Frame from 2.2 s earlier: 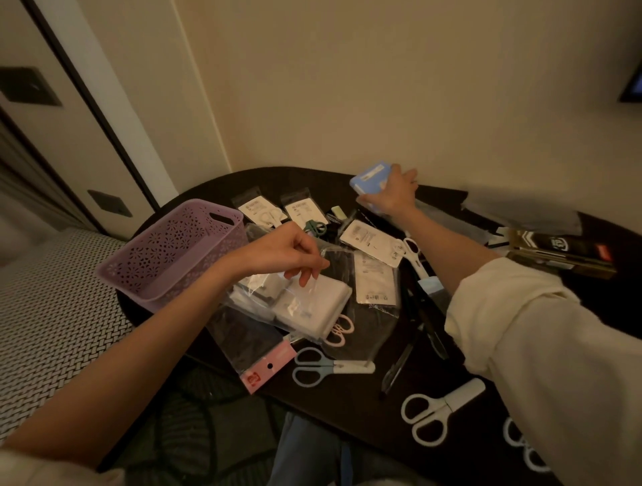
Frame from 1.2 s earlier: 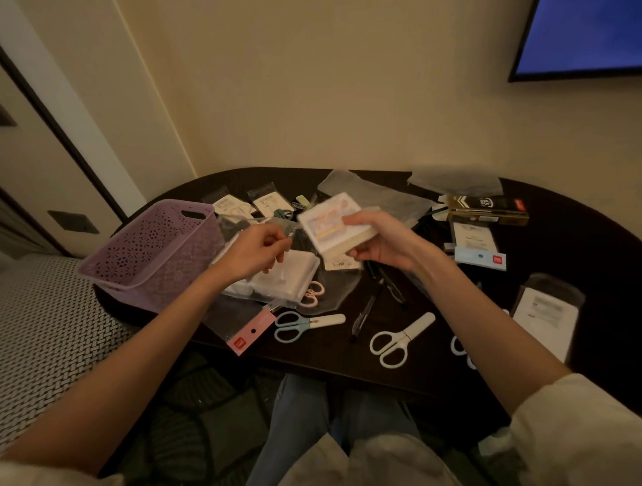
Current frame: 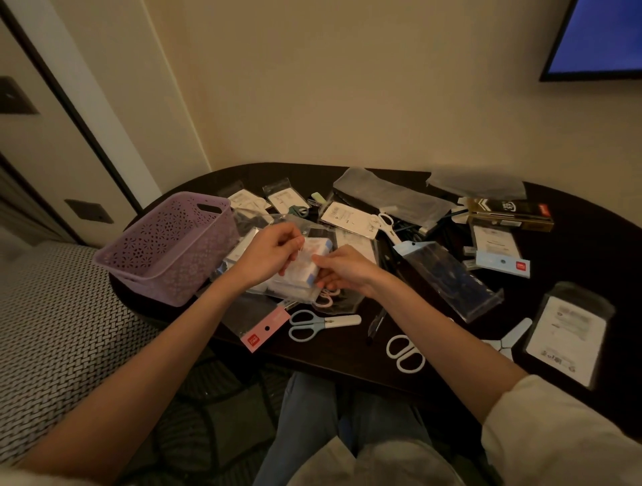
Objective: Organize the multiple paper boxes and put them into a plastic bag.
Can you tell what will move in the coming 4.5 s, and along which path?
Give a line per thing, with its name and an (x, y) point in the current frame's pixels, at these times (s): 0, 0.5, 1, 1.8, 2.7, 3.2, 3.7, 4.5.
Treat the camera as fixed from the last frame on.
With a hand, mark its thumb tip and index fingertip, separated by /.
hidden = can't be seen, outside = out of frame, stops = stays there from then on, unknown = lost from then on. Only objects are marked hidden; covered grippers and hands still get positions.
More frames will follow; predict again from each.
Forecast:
small blue and white paper box: (309, 260) (309, 264) (308, 268) (298, 257) (298, 258) (302, 261) (300, 261) (293, 263)
left hand: (299, 238)/(300, 248) (306, 246)/(305, 255) (319, 303)/(310, 275) (328, 315)/(316, 299) (325, 290)/(322, 295) (315, 297)/(314, 300) (299, 275)/(302, 287) (295, 281)/(261, 280)
right hand: (313, 259)/(311, 271) (326, 255)/(324, 273) (351, 249)/(354, 223) (343, 232)/(345, 235) (379, 250)/(353, 242) (355, 242)/(349, 238) (331, 223)/(330, 227) (329, 232)/(344, 238)

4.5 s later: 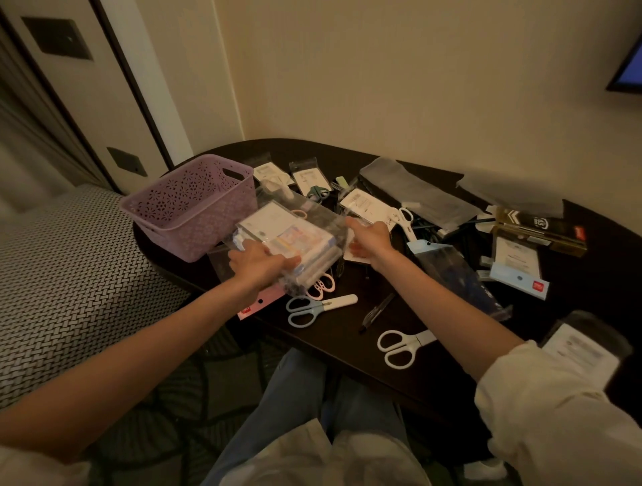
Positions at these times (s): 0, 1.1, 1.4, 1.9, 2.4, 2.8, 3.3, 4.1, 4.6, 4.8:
small blue and white paper box: (303, 241) (308, 216) hidden hidden hidden hidden hidden hidden hidden hidden
large clear plastic bag of paper boxes: (289, 238) (277, 218) (288, 195) (263, 173) (256, 132) (218, 126) (158, 147) (164, 169) (168, 179) (167, 184)
left hand: (301, 259)/(269, 252) (310, 259)/(295, 226) (297, 226)/(276, 193) (260, 171)/(229, 153) (231, 112)/(212, 102) (176, 135)/(164, 123) (135, 178)/(112, 161) (147, 197)/(120, 181) (155, 211)/(132, 198) (151, 212)/(131, 196)
right hand: (344, 218)/(360, 226) (319, 199)/(327, 199) (315, 173)/(320, 173) (319, 156)/(314, 165) (291, 147)/(284, 155) (253, 128)/(259, 118) (187, 136)/(191, 115) (188, 158)/(193, 140) (194, 168)/(186, 155) (193, 174)/(181, 156)

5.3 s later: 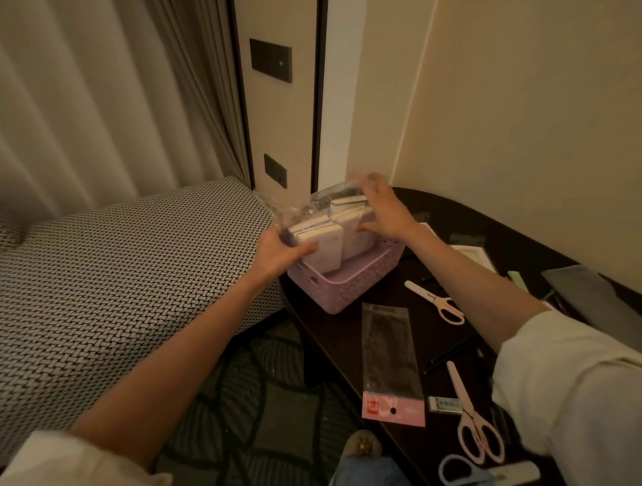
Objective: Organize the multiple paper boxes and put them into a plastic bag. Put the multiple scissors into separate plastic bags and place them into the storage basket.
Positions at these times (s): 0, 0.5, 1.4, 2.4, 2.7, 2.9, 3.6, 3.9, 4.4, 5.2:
clear plastic sleeve with pink header: (390, 363) (390, 363) (390, 363) (394, 354) (399, 370) (400, 372) (501, 395) (515, 376) (521, 391) (497, 386)
blue scissors with white blade cap: (485, 476) (485, 476) (485, 476) (466, 476) (467, 481) (491, 473) outside outside outside (606, 481)
left hand: (316, 247)/(298, 228) (319, 245)/(291, 228) (392, 291)/(380, 281) (422, 450)/(420, 370) (408, 476)/(419, 394) (393, 446)/(423, 401) (502, 351)/(523, 363) (493, 325)/(507, 326) (502, 346)/(516, 346) (460, 343)/(464, 336)
right hand: (355, 230)/(355, 173) (367, 232)/(354, 185) (477, 297)/(496, 251) outside/(452, 464) outside (467, 479)/(468, 468) outside/(639, 440) outside/(606, 443) (577, 460)/(565, 465) (568, 459)/(592, 466)

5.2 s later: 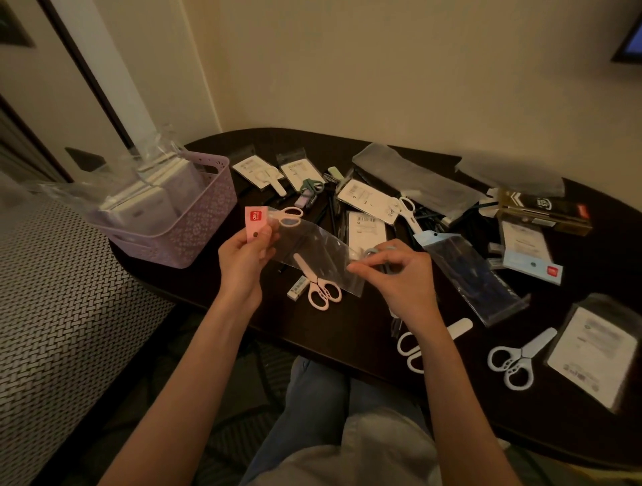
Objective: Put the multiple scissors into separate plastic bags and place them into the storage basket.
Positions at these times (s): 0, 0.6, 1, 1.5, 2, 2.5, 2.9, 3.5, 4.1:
clear plastic sleeve with pink header: (309, 248) (312, 239) (294, 239) (303, 239) (290, 258) (291, 269) (309, 274) (315, 277) (324, 267)
blue scissors with white blade cap: (381, 269) (379, 262) (375, 265) (378, 266) (375, 265) (371, 264) (385, 256) (412, 233) (404, 231)
left hand: (269, 230)/(275, 224) (324, 247)/(340, 250) (317, 248)/(326, 235) (321, 241)/(332, 229) (273, 258)/(257, 259) (337, 305)/(328, 214) (345, 289)/(345, 231) (348, 287)/(357, 231) (359, 276)/(360, 215)
right hand: (348, 266)/(356, 261) (348, 266)/(349, 254) (338, 270)/(343, 253) (352, 254)/(353, 252) (349, 254)/(348, 253) (342, 256)/(341, 254) (359, 252)/(360, 247) (440, 212)/(424, 190) (437, 218)/(434, 197)

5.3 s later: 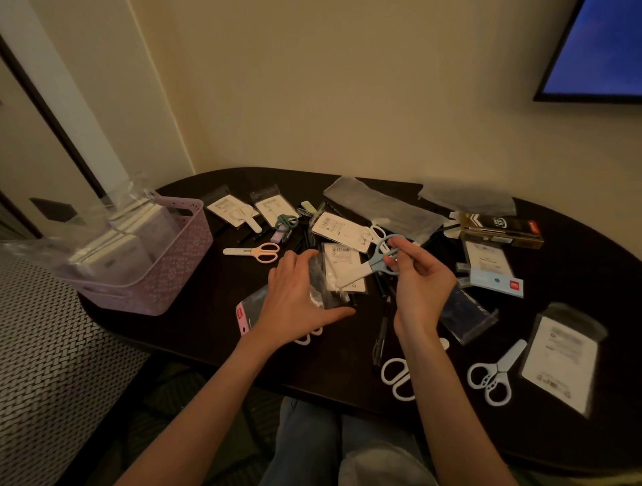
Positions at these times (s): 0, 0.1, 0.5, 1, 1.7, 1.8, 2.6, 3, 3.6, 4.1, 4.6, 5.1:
clear plastic sleeve with pink header: (291, 298) (291, 294) (298, 292) (299, 277) (284, 305) (280, 305) (297, 318) (283, 323) (282, 321) (282, 320) (315, 318) (310, 310)
blue scissors with white blade cap: (373, 265) (373, 264) (371, 262) (334, 262) (329, 263) (330, 263) (336, 279) (341, 287) (361, 236) (350, 248) (329, 260) (318, 282)
left hand: (352, 306)/(318, 245) (346, 282)/(318, 246) (308, 259)/(317, 249) (310, 230)/(315, 230) (307, 235)/(313, 238) (309, 241)/(314, 240) (320, 271)/(311, 243) (324, 280)/(313, 236) (319, 278)/(305, 240) (320, 275)/(308, 235) (316, 243)/(324, 243) (307, 235)/(318, 237)
right hand: (402, 251)/(396, 237) (402, 251)/(396, 237) (397, 248)/(390, 235) (327, 255)/(331, 237) (327, 247)/(323, 234) (329, 246)/(323, 234) (335, 251)/(331, 244) (334, 258)/(331, 252) (380, 222)/(376, 208) (368, 230)/(362, 218) (334, 243)/(341, 223) (318, 254)/(318, 242)

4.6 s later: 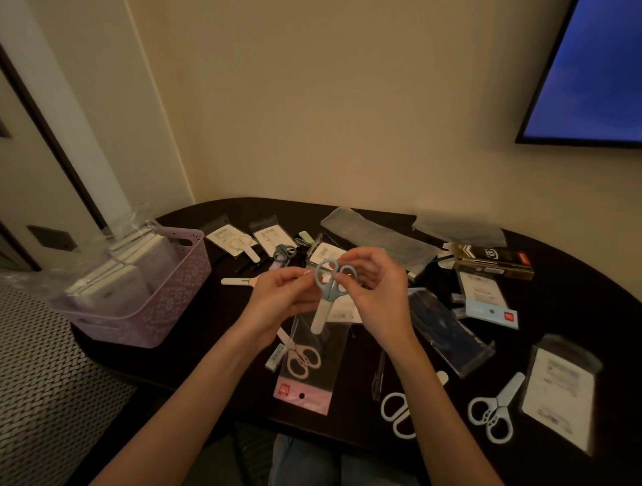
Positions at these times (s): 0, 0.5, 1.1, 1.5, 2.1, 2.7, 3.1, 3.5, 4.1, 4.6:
clear plastic sleeve with pink header: (314, 351) (309, 343) (283, 336) (262, 344) (264, 338) (278, 332) (281, 326) (277, 326) (287, 323) (291, 325)
blue scissors with white blade cap: (329, 293) (317, 315) (285, 336) (266, 346) (269, 335) (283, 328) (288, 325) (287, 320) (293, 318) (297, 319)
pale pink scissors with pink cap: (296, 352) (296, 352) (296, 352) (290, 353) (319, 307) (346, 253) (343, 259) (357, 250) (353, 306) (330, 309)
left hand: (316, 276)/(324, 275) (306, 267)/(317, 269) (267, 270)/(280, 270) (244, 278)/(256, 278) (257, 270)/(264, 269) (282, 261)/(289, 263) (291, 256)/(301, 259) (285, 254)/(295, 255) (278, 255)/(289, 256) (273, 249)/(292, 266)
right hand: (333, 276)/(340, 257) (318, 287)/(317, 275) (327, 314)/(324, 312) (295, 362)/(308, 356) (327, 316)/(330, 325) (369, 247)/(371, 232) (354, 250)/(349, 231) (377, 239)/(380, 225) (361, 306)/(364, 309) (313, 288)/(312, 281)

